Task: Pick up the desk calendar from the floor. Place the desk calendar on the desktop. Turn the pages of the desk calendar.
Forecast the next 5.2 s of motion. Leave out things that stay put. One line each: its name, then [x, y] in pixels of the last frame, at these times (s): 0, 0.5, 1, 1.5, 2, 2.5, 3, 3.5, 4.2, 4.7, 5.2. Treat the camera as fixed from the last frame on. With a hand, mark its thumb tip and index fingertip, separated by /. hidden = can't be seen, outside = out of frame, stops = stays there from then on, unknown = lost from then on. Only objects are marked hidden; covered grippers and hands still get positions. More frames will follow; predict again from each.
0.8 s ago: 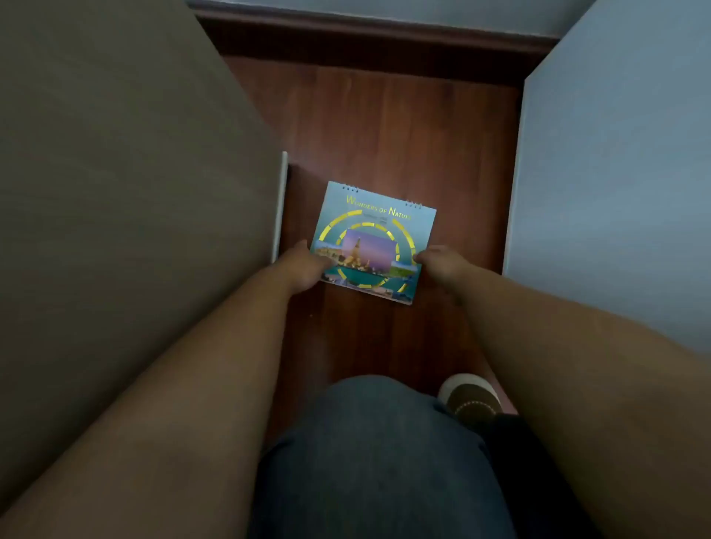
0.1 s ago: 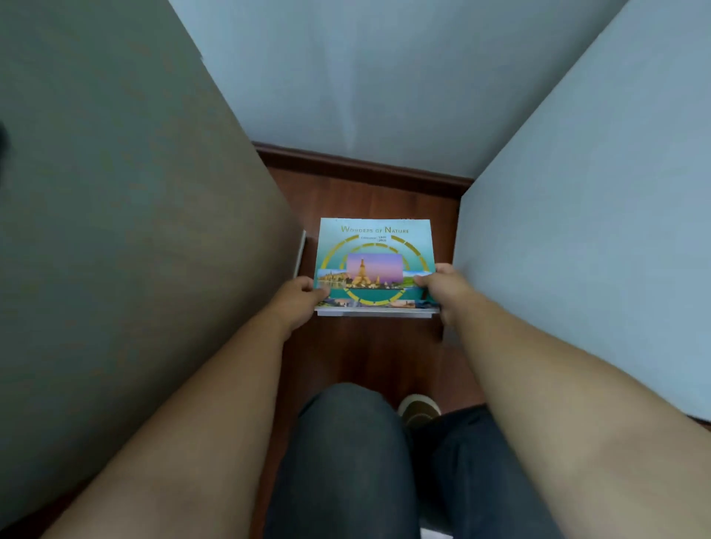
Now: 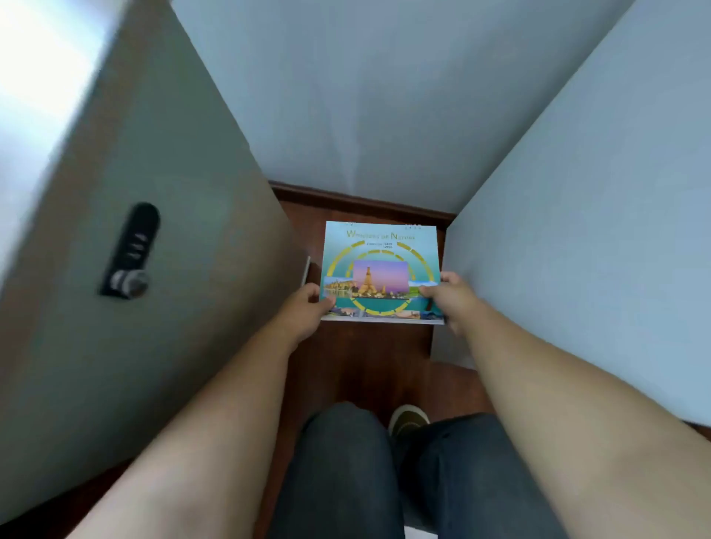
spiral-bound desk calendar: [381, 272] [426, 65] hidden hidden hidden hidden hidden hidden hidden hidden hidden
left hand: [335, 298]/[327, 308] [207, 173]/[205, 214] unknown
right hand: [419, 292]/[428, 279] [591, 77]/[617, 63] unknown

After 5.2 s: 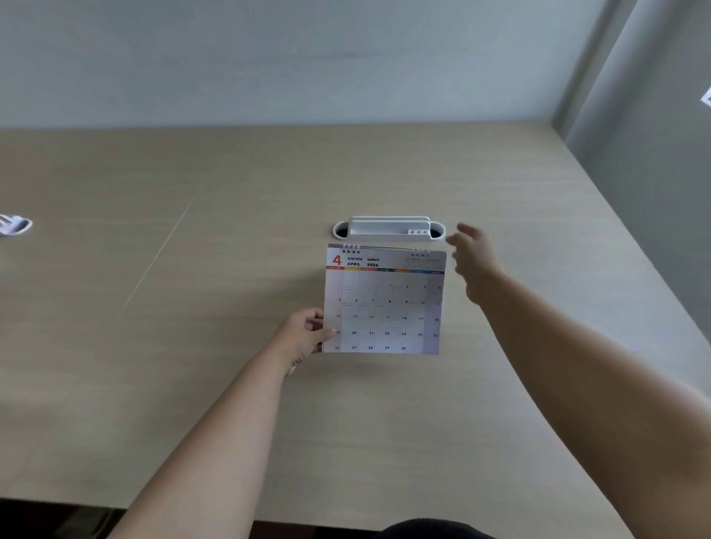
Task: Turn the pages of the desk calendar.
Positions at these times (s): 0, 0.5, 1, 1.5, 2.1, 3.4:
spiral-bound desk calendar: [383, 300] [385, 303] [384, 298] [390, 284] [386, 284] [389, 242]
left hand: [334, 332]/[335, 324] [344, 338]/[333, 325] [315, 293]/[342, 313] [306, 203]/[340, 209] [329, 247]/[326, 245] [342, 203]/[341, 210]
right hand: [447, 240]/[446, 229] [434, 320]/[425, 307] [475, 202]/[442, 197] [462, 235]/[441, 246] [446, 247]/[444, 249] [439, 207]/[442, 213]

